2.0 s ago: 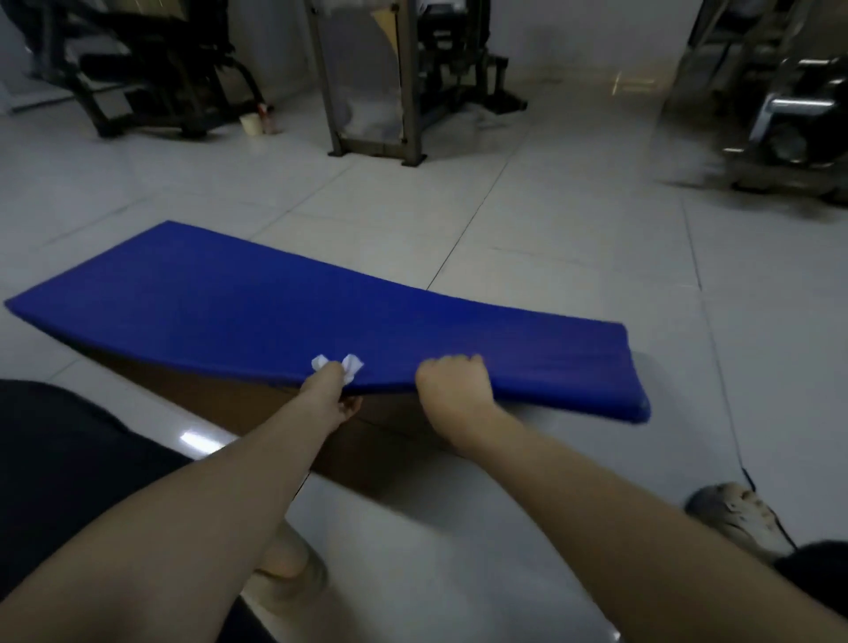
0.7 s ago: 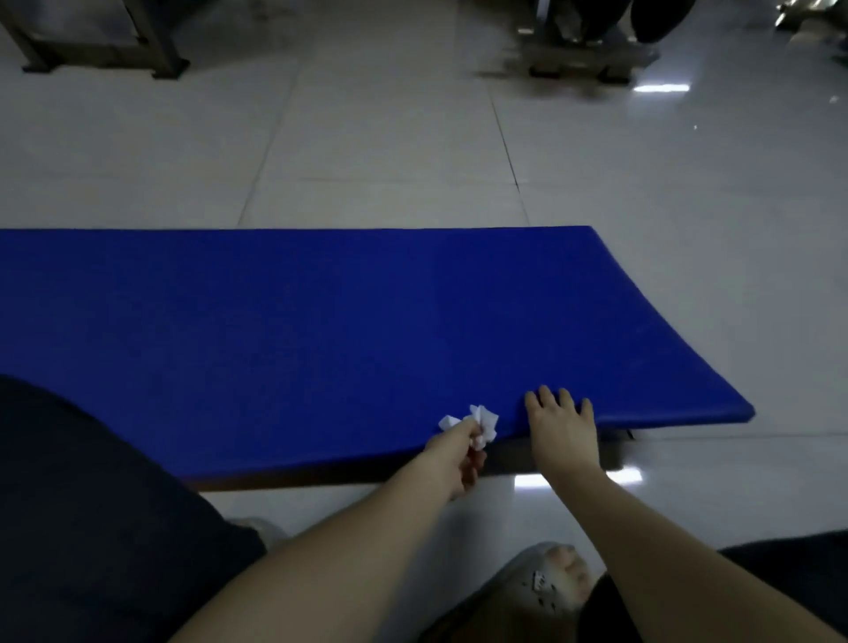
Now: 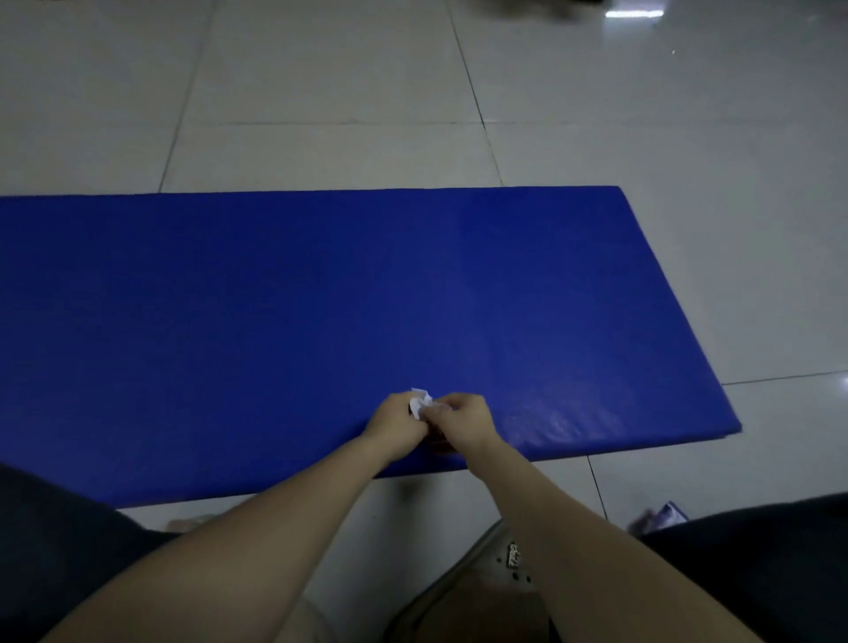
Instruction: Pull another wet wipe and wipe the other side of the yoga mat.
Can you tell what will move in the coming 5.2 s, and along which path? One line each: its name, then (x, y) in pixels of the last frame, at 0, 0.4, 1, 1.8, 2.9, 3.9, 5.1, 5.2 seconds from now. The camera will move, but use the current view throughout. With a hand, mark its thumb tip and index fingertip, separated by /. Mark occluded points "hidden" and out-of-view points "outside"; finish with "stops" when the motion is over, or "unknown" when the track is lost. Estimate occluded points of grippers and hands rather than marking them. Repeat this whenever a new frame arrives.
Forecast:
blue yoga mat: (318, 329) (336, 336) (333, 335) (356, 335) stops
crumpled white wet wipe: (420, 403) (504, 436) (498, 448) (516, 457) (482, 446) (526, 428) (461, 392) (416, 394)
left hand: (432, 412)/(425, 423) (385, 471)/(385, 463) (379, 463)/(380, 471) (363, 451)/(337, 420) (363, 452)/(337, 416) stops
right hand: (418, 410)/(432, 424) (510, 430)/(534, 424) (503, 443)/(519, 437) (527, 447)/(531, 453) (478, 442)/(496, 447) (519, 427)/(535, 432) (456, 393)/(469, 400) (414, 394)/(428, 397)

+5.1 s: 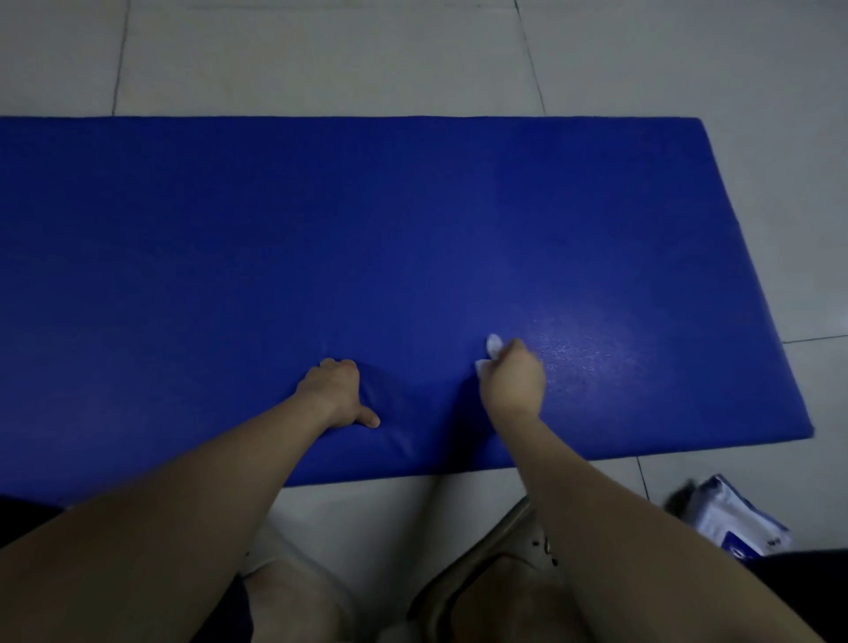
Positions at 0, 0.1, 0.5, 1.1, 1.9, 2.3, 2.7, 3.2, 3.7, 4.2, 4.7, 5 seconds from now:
crumpled white wet wipe: (490, 354) (439, 357) (500, 356) (425, 342) (471, 317) (430, 319) (533, 299) (423, 299) (526, 275) (384, 286) (530, 257) (412, 257)
left hand: (383, 423)/(349, 377) (382, 422)/(348, 374) (382, 424)/(350, 379) (346, 309)/(313, 276) (357, 292)/(326, 262) (357, 292)/(326, 263) (358, 291)/(327, 263) (358, 292)/(327, 264) (357, 292)/(326, 264) (359, 292)/(327, 264) (365, 289)/(328, 247) (360, 297)/(324, 205)
right hand: (485, 356)/(500, 362) (438, 358)/(453, 360) (510, 358)/(518, 353) (429, 347)/(434, 343) (469, 315)/(483, 322) (435, 325)/(447, 320) (533, 304)/(550, 302) (430, 304)/(437, 299) (528, 276)/(538, 284) (390, 298)/(403, 293) (536, 262)/(548, 260) (419, 254)/(430, 258)

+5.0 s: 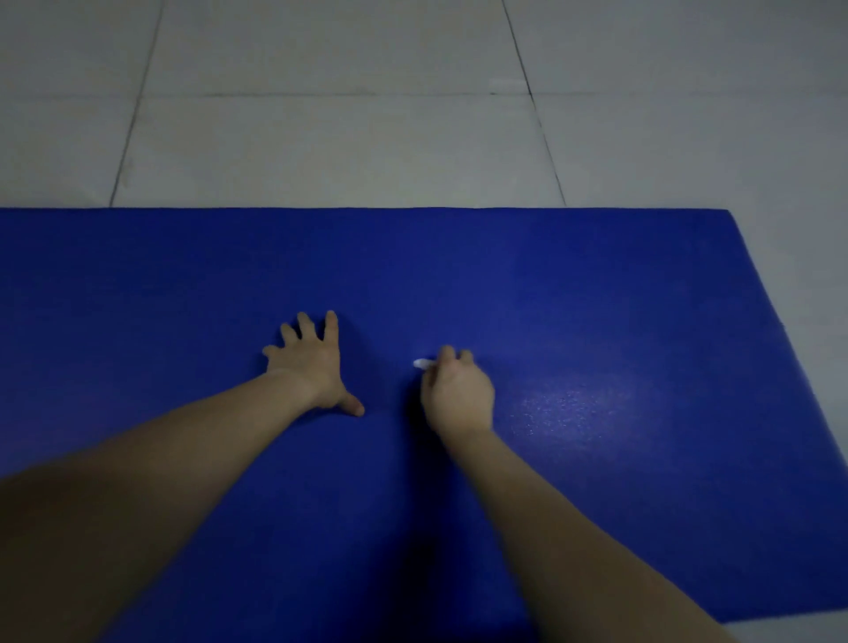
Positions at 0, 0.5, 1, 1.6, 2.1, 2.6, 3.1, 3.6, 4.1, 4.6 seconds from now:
crumpled white wet wipe: (425, 366) (555, 354) (441, 340) (560, 326) (392, 332) (566, 311) (395, 304) (550, 288) (392, 289) (540, 269)
left hand: (365, 414)/(329, 307) (369, 416)/(330, 313) (369, 416)/(329, 316) (371, 416)/(329, 313) (369, 414)/(326, 313) (372, 416)/(329, 313) (370, 413)/(330, 311) (362, 364)/(324, 277) (363, 364)/(318, 266) (355, 329)/(317, 279)
right hand: (433, 364)/(444, 366) (564, 356)/(568, 354) (445, 334)/(455, 351) (564, 331)/(579, 332) (403, 336)/(406, 333) (573, 316)/(585, 320) (395, 312)/(405, 312) (548, 298)/(570, 293) (393, 319)/(406, 301) (535, 280)/(559, 270)

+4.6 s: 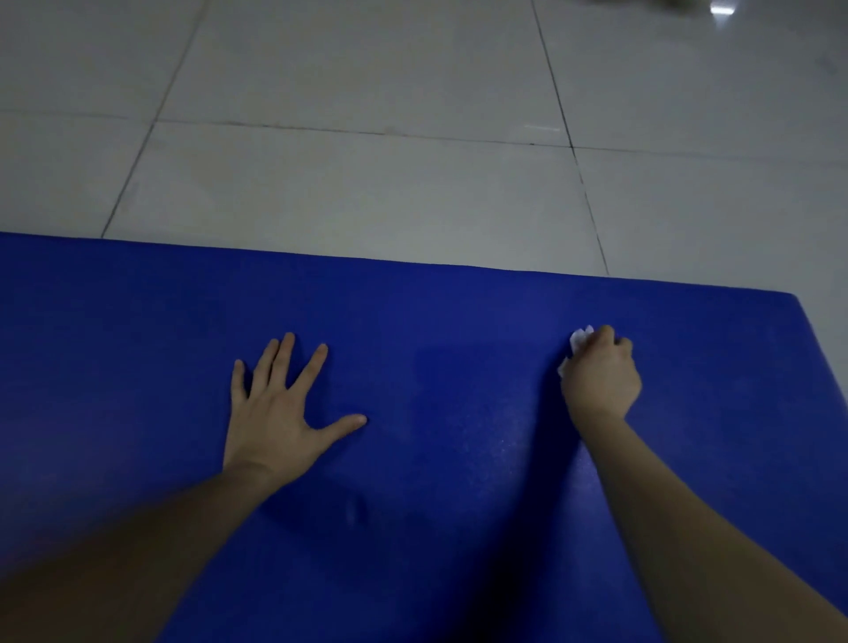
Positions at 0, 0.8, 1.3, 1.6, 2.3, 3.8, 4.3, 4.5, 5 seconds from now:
crumpled white wet wipe: (578, 345) (577, 320) (410, 304) (535, 302) (436, 288) (443, 264) (377, 285) (377, 285) (394, 272)
left hand: (360, 409)/(322, 342) (339, 389)/(317, 343) (340, 389)/(319, 343) (339, 388)/(317, 342) (339, 389)/(316, 343) (339, 389)/(318, 343) (340, 389)/(319, 343) (338, 388)/(318, 347) (379, 274)/(378, 279)
right hand: (572, 358)/(601, 348) (586, 324)/(596, 334) (421, 303)/(430, 310) (545, 297)/(558, 310) (445, 288)/(456, 299) (450, 266)/(454, 279) (447, 333)/(495, 306) (449, 375)/(496, 314) (450, 372)/(488, 334)

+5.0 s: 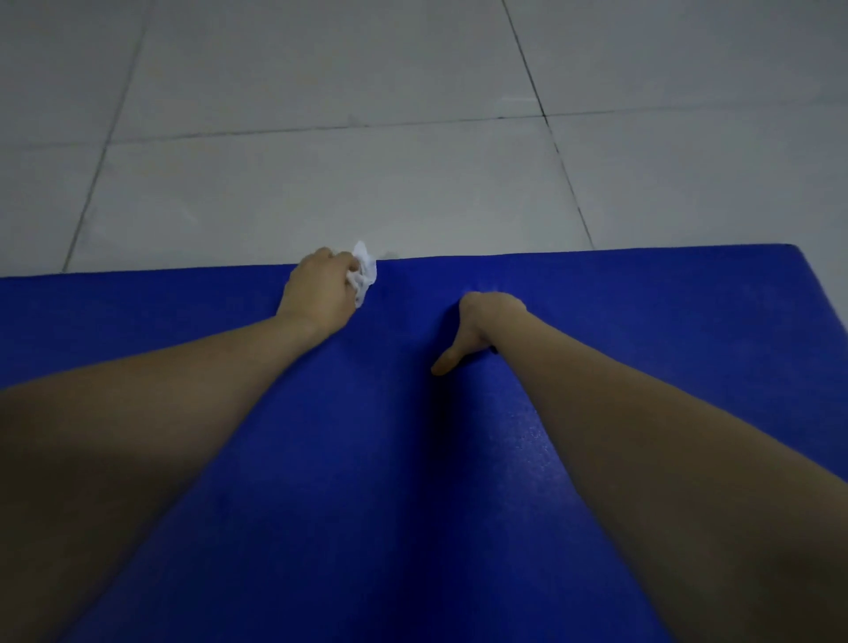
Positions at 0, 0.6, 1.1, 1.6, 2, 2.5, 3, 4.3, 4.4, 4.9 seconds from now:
crumpled white wet wipe: (362, 273) (403, 276) (282, 281) (411, 277) (249, 269) (417, 299) (224, 312) (298, 340) (347, 341) (295, 365)
left hand: (347, 277)/(348, 282) (395, 274)/(389, 283) (277, 282)/(271, 290) (409, 280)/(409, 284) (243, 277)/(246, 275) (412, 308)/(410, 306) (231, 310)/(217, 320) (299, 343)/(290, 342) (354, 353)/(346, 348) (293, 372)/(296, 378)

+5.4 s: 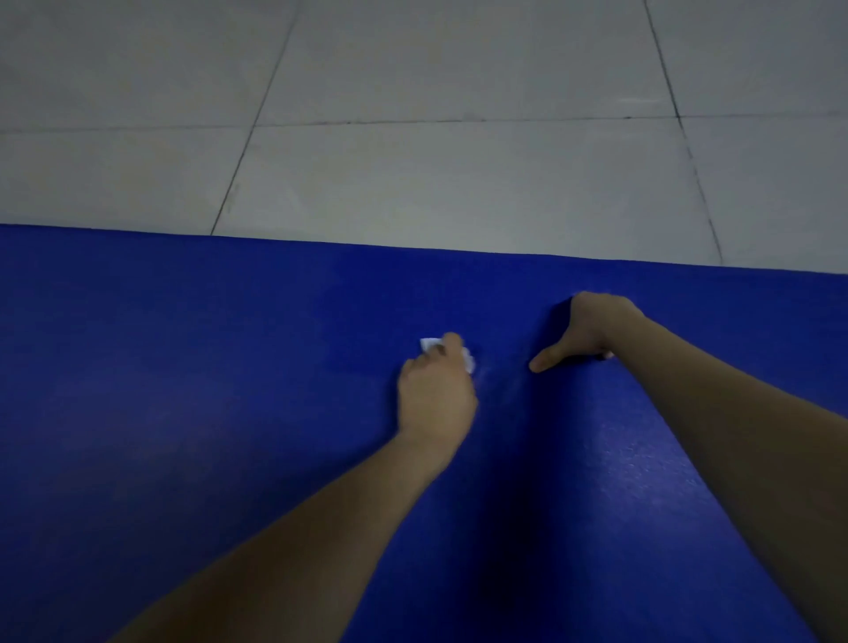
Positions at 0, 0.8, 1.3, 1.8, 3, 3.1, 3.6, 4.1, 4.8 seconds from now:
crumpled white wet wipe: (453, 353) (365, 359) (499, 408) (382, 375) (338, 401) (389, 416) (456, 456) (353, 436) (358, 480)
left hand: (452, 375)/(451, 368) (355, 365)/(354, 354) (479, 409)/(487, 406) (376, 367)/(366, 374) (331, 392)/(326, 414) (380, 405)/(375, 425) (447, 462)/(435, 469) (356, 429)/(348, 462) (332, 492)/(333, 490)
right hand: (525, 368)/(582, 337) (512, 435)/(604, 370) (529, 527)/(611, 411) (521, 531)/(613, 409) (519, 532)/(614, 407) (519, 532)/(615, 407) (520, 533)/(614, 409) (533, 526)/(612, 461) outside/(599, 542)

